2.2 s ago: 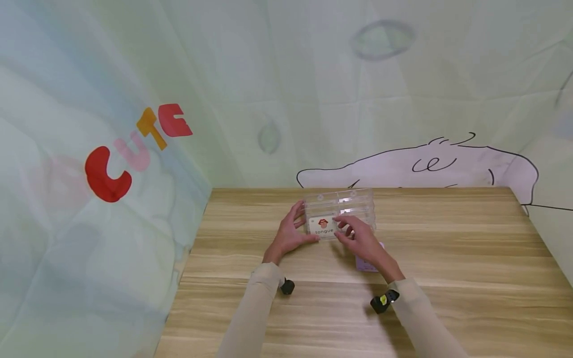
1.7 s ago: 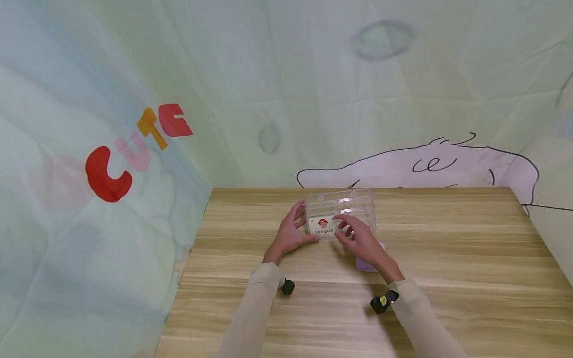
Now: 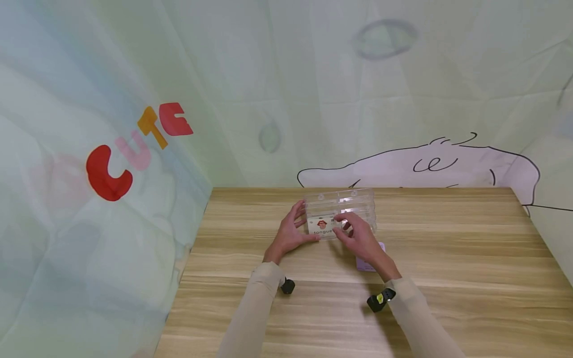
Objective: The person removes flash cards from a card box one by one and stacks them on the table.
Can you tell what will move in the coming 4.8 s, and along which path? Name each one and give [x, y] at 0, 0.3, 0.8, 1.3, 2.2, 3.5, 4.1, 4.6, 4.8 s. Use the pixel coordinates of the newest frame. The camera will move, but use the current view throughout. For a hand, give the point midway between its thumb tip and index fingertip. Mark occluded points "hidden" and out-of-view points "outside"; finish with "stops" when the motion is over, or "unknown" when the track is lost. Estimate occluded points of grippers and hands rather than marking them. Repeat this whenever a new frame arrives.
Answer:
cream "tongue" flash card: [322, 227] [322, 227] [321, 229] [324, 229] [331, 225] [372, 249] [372, 254] stops
right hand: [322, 224] [322, 225] [321, 225] [318, 227] [326, 221] [365, 237] [364, 243] stops

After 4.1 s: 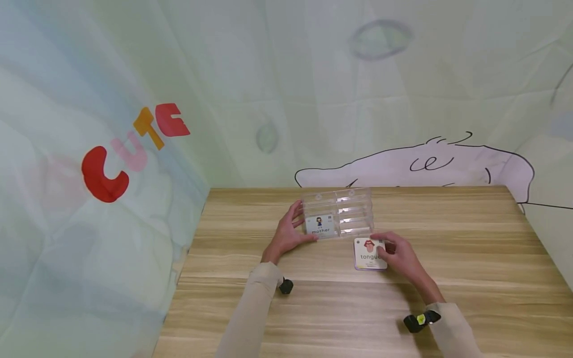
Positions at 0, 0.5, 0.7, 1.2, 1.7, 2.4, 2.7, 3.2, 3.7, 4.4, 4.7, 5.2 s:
right hand: [362, 242] [360, 244] [360, 245] [359, 245] [359, 245] [358, 247] [359, 244] [354, 238] [339, 231] [320, 224] [317, 224] [314, 226]

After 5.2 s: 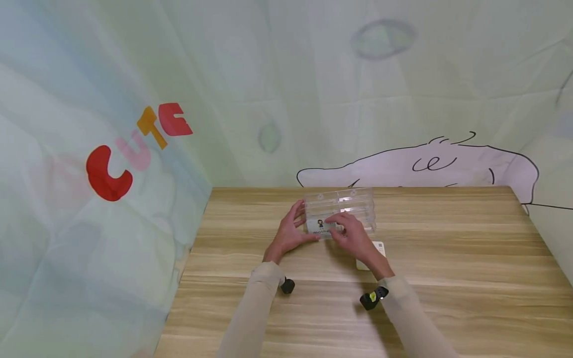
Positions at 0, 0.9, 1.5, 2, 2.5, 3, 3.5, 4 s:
pale blue "mother" flash card: [321, 228] [337, 224] [360, 237] [371, 250] [371, 254] stops
right hand: [316, 226] [330, 222] [352, 230] [364, 241] [364, 246] stops

